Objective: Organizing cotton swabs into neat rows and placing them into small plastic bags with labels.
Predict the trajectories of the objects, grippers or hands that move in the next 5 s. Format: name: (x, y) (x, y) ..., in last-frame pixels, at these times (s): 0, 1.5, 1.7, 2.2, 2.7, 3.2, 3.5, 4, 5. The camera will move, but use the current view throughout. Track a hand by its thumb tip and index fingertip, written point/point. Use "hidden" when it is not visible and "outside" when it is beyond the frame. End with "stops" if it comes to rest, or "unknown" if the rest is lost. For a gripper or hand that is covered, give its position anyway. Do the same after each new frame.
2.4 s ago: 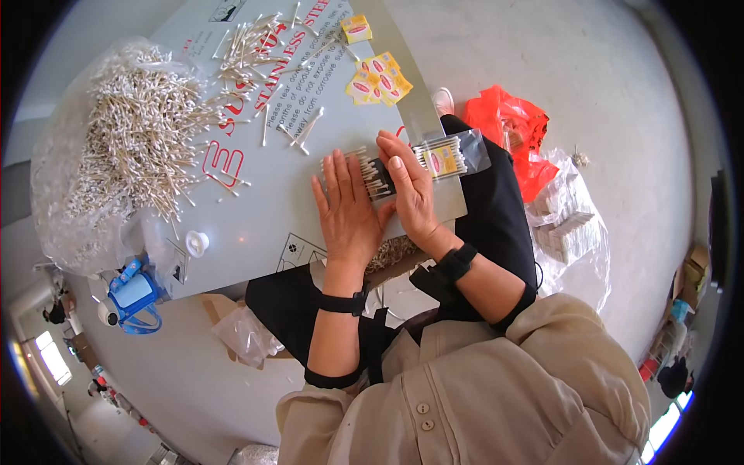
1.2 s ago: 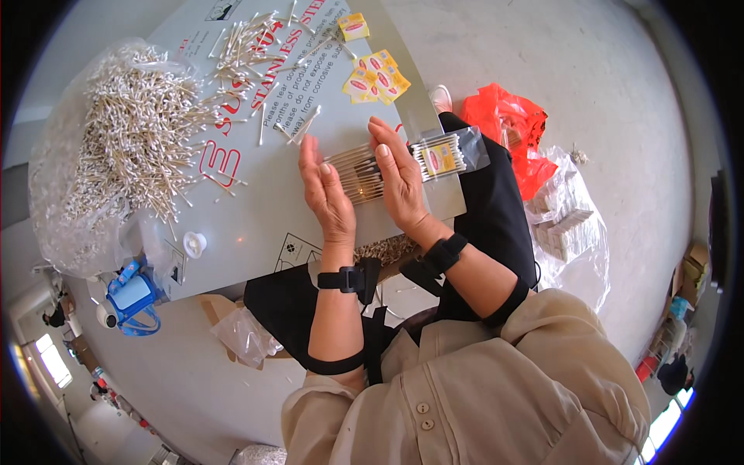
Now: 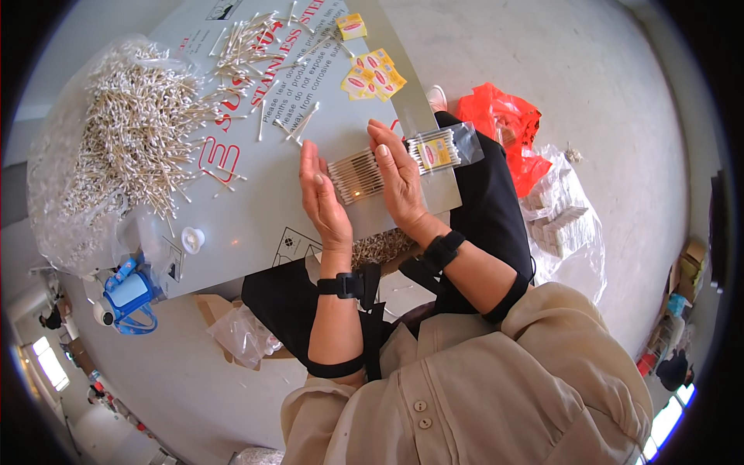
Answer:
pair of cotton swabs: hidden hidden hidden hidden hidden hidden hidden (369, 151) (333, 129)
left hand: (317, 172)/(308, 142) (386, 195)/(350, 151) (387, 194)/(349, 151) (385, 194)/(350, 151) (384, 193)/(349, 151) (384, 193)/(349, 151) (388, 193)/(350, 152) (387, 192)/(349, 153) (370, 184)/(350, 151)
right hand: (380, 146)/(370, 129) (391, 184)/(391, 183) (391, 186)/(389, 181) (389, 181)/(387, 173) (387, 179)/(384, 172) (384, 175)/(382, 166) (380, 164)/(377, 155) (377, 164)/(376, 157) (393, 182)/(398, 176)

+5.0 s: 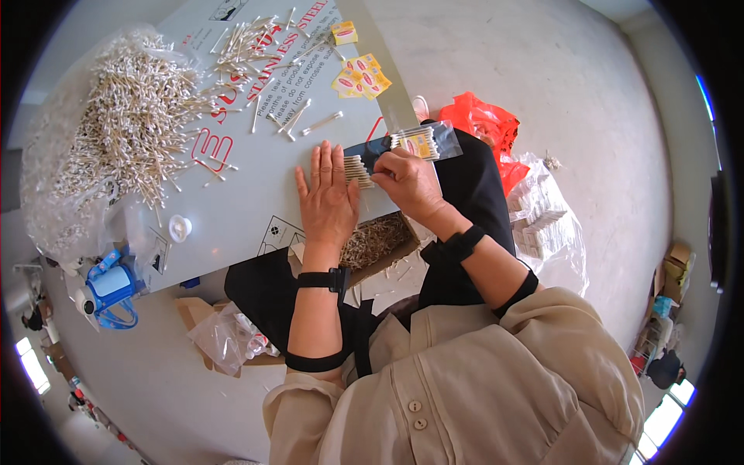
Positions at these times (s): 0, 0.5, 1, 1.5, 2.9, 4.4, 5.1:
row of cotton swabs: (352, 172) (352, 171) (351, 163) (354, 164) (367, 159) (390, 153) (392, 150)
left hand: (355, 179)/(336, 147) (354, 179)/(335, 146) (354, 174)/(331, 143) (335, 152)/(313, 125) (383, 175)/(348, 138) (393, 174)/(377, 135) (372, 145)/(348, 120)
right hand: (376, 177)/(381, 172) (368, 191)/(360, 160) (373, 158)/(370, 131) (382, 135)/(363, 123) (404, 161)/(417, 117) (401, 171)/(411, 126) (429, 130)/(425, 115)

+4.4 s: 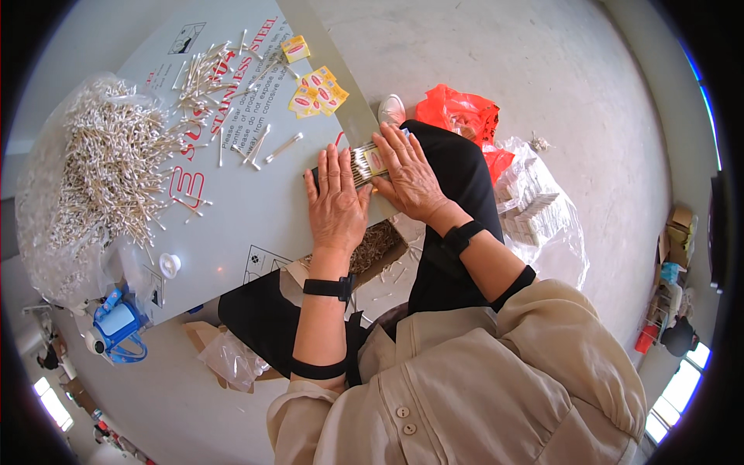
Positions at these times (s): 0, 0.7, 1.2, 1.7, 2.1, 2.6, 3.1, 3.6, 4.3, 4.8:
row of cotton swabs: (358, 166) (354, 167) (362, 164) (369, 161) (376, 158) stops
small clear bag with yellow label: (381, 156) (382, 158) (380, 159) (398, 148) (388, 154) stops
loose bunch of cotton swabs: (253, 146) (253, 146) (253, 146) (253, 146) (257, 153) (271, 186) stops
left hand: (365, 185)/(343, 149) (334, 163)/(309, 139) unknown
right hand: (374, 181)/(377, 134) (397, 135)/(393, 118) (394, 139)/(381, 130) (351, 163)/(347, 146) (305, 176)/(299, 172) (317, 200)/(319, 190) stops

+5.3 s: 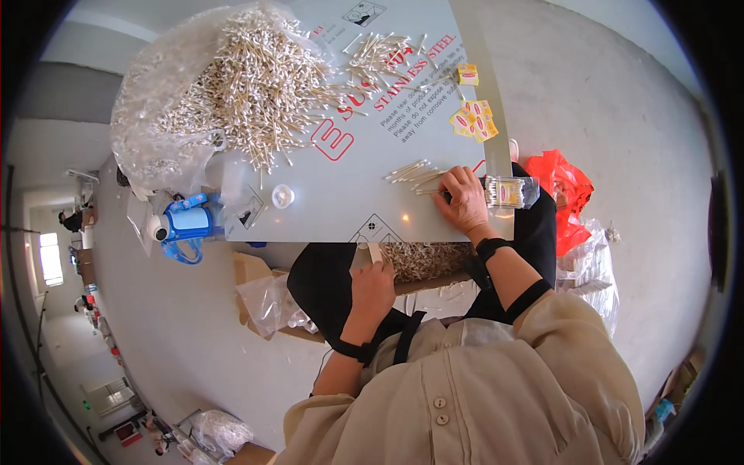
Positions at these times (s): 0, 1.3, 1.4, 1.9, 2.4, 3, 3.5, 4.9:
left hand: (385, 277)/(385, 270) (380, 287)/(379, 280) (381, 277)/(379, 276) (341, 164)/(343, 148) (349, 103)/(349, 102) (394, 148)/(389, 121) (399, 156)/(398, 140) (391, 130)/(398, 117)
right hand: (439, 194)/(447, 190) (439, 193)/(447, 190) (439, 192)/(446, 189) (440, 198)/(447, 195) (441, 205)/(447, 198) (438, 202)/(445, 196) (438, 204)/(445, 195) (441, 170)/(434, 160)

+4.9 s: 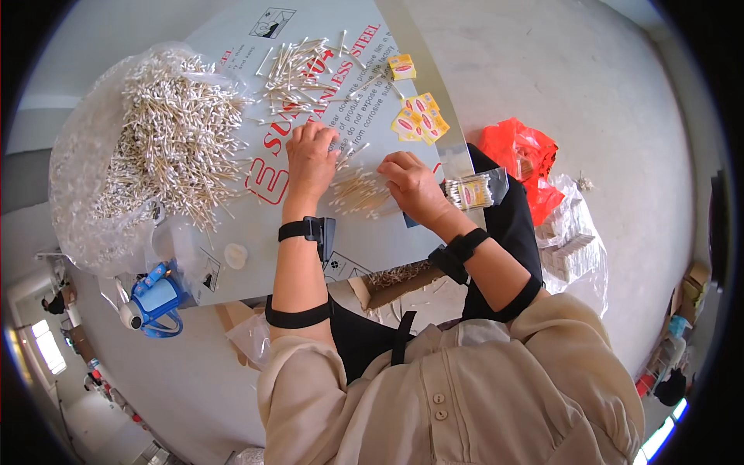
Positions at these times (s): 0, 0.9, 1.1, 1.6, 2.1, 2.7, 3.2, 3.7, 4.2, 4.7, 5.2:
loose bunch of cotton swabs: (360, 191) (367, 195) (361, 187) (372, 189) (375, 182) (367, 183) (368, 185) stops
left hand: (329, 148)/(332, 133) (357, 174)/(337, 138) (355, 181)/(333, 145) (374, 200)/(350, 163) (380, 194)/(356, 154) (393, 205)/(365, 165) (387, 206)/(355, 166) (381, 197)/(347, 161) (385, 199)/(355, 158) (383, 216)/(348, 177) (358, 192)/(333, 156)
right hand: (393, 180)/(383, 173) (389, 166)/(389, 157) (377, 166)/(375, 157) (374, 152)/(370, 150) (388, 161)/(381, 148) (368, 163)/(357, 152) (365, 163)/(353, 148) (363, 156)/(351, 143) (408, 184)/(402, 161) (400, 181)/(399, 173) (380, 145)/(382, 139)

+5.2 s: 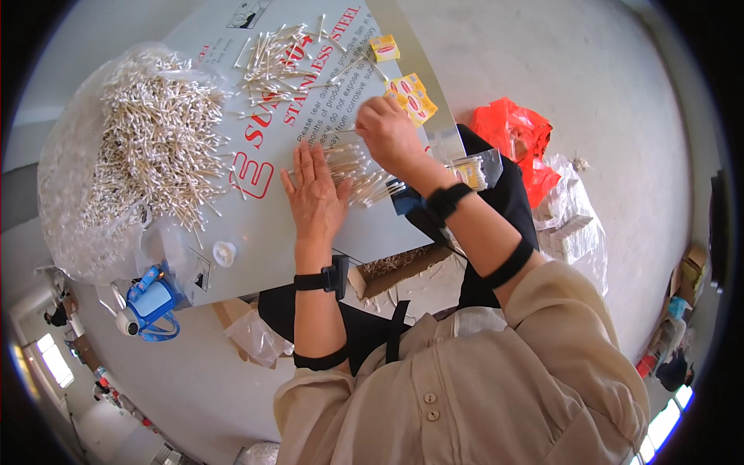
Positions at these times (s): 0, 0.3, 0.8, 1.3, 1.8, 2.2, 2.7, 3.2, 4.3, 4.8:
loose bunch of cotton swabs: (358, 176) (344, 170) (352, 173) (357, 172) (356, 170) (354, 169) (354, 169) (358, 175) (372, 175) (376, 175)
left hand: (345, 181)/(316, 144) (380, 214)/(349, 178) (327, 185)/(299, 165) (378, 205)/(349, 174) (385, 214)/(357, 182) (385, 219)/(360, 185) (394, 224)/(367, 188) (384, 222)/(360, 187) (345, 191)/(316, 168) (362, 184)/(345, 158)
right hand: (365, 130)/(366, 124) (378, 144)/(373, 133) (379, 163)/(374, 146) (396, 165)/(390, 154) (387, 181)/(389, 177) (388, 172)/(389, 175) (394, 170)/(395, 167) (401, 182)/(399, 168) (397, 150)/(390, 131) (403, 150)/(396, 136)

